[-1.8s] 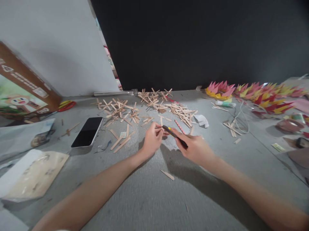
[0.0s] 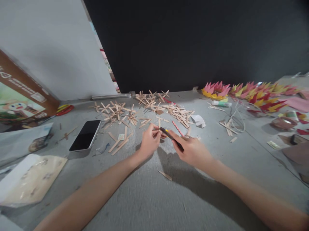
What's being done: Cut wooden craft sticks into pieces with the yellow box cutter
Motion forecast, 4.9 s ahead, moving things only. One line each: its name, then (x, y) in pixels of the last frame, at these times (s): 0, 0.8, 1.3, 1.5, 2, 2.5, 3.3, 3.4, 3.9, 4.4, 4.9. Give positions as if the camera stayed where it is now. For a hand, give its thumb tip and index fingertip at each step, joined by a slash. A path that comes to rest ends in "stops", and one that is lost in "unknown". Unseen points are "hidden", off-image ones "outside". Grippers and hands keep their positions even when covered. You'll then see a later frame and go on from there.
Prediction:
yellow and black box cutter: (172, 138) (170, 139) (170, 139) (172, 139) (171, 139) (172, 138) (179, 135) (177, 135) (186, 131) (180, 130) (178, 134)
right hand: (174, 143)/(168, 131) (173, 144)/(167, 132) (173, 144)/(167, 132) (174, 143)/(168, 132) (173, 143)/(167, 132) (174, 142)/(168, 131) (180, 138)/(172, 131) (179, 138)/(172, 131) (187, 137)/(183, 122) (180, 134)/(179, 127) (178, 137)/(175, 130)

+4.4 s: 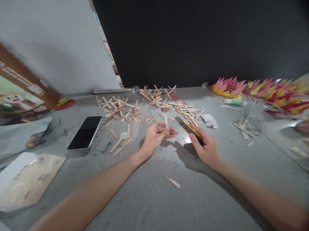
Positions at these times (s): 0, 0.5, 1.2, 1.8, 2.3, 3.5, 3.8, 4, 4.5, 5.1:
yellow and black box cutter: (191, 131) (188, 135) (200, 124) (191, 139) (188, 141) (183, 142) (178, 141) (178, 141) (179, 141) (182, 137)
wooden craft stick: (167, 123) (168, 123) (177, 135) (174, 145) (175, 145) (176, 146) (175, 145) (174, 145) (173, 145) (167, 124)
left hand: (172, 127)/(165, 127) (171, 128)/(166, 127) (173, 135)/(174, 137) (171, 136)/(171, 132) (172, 137)/(172, 138) (173, 137)/(170, 140) (171, 136)/(169, 139) (168, 132)/(167, 137) (162, 127)/(166, 128) (167, 130)/(168, 124)
right hand: (191, 135)/(189, 127) (189, 139)/(184, 131) (198, 126)/(198, 125) (193, 137)/(186, 135) (190, 141)/(184, 140) (191, 141)/(190, 147) (187, 138)/(187, 142) (186, 138)/(185, 140) (186, 137)/(188, 142) (187, 144)/(181, 130)

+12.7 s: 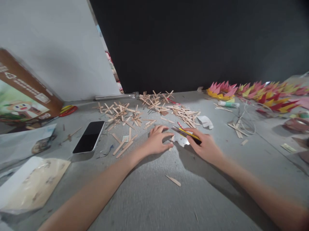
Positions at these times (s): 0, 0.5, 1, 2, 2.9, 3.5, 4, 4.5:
yellow and black box cutter: (188, 134) (188, 141) (188, 143) (188, 143) (181, 140) (177, 140) (177, 140) (183, 140)
left hand: (173, 145)/(175, 135) (174, 151)/(176, 138) (175, 152)/(176, 138) unknown
right hand: (188, 136)/(183, 131) (190, 143)/(182, 138) (189, 145)/(181, 140) (189, 145)/(182, 140) (184, 140)/(175, 140) (180, 138)/(179, 142) (181, 139)/(178, 143) (183, 138)/(182, 142)

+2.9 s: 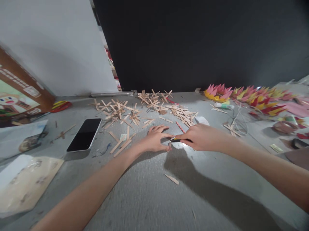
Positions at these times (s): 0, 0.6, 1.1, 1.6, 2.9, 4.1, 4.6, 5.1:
wooden craft stick: (170, 142) (169, 143) (169, 144) (170, 140) (163, 127) (164, 130) stops
left hand: (173, 151)/(174, 138) (174, 152)/(173, 139) (173, 152)/(173, 138) (172, 151)/(174, 134) (163, 130)/(162, 138) (166, 134)/(165, 144) stops
right hand: (182, 139)/(174, 139) (179, 138)/(177, 141) (180, 138)/(177, 142) (182, 137)/(181, 141) (179, 140)/(174, 132) (180, 141)/(172, 132) stops

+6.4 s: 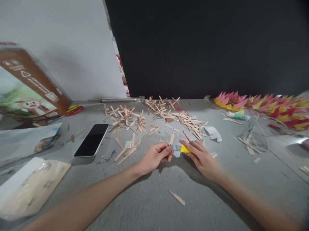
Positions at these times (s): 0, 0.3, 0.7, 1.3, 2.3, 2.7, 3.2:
left hand: (174, 148)/(172, 156) (172, 147)/(171, 156) (173, 147)/(171, 155) (174, 147)/(172, 152) (172, 146)/(171, 142) (171, 146)/(168, 142) (172, 146)/(168, 133)
right hand: (188, 153)/(179, 141) (188, 152)/(180, 140) (189, 152)/(181, 142) (189, 152)/(183, 143) (191, 152)/(185, 149) (189, 154)/(183, 151) (191, 152)/(183, 148)

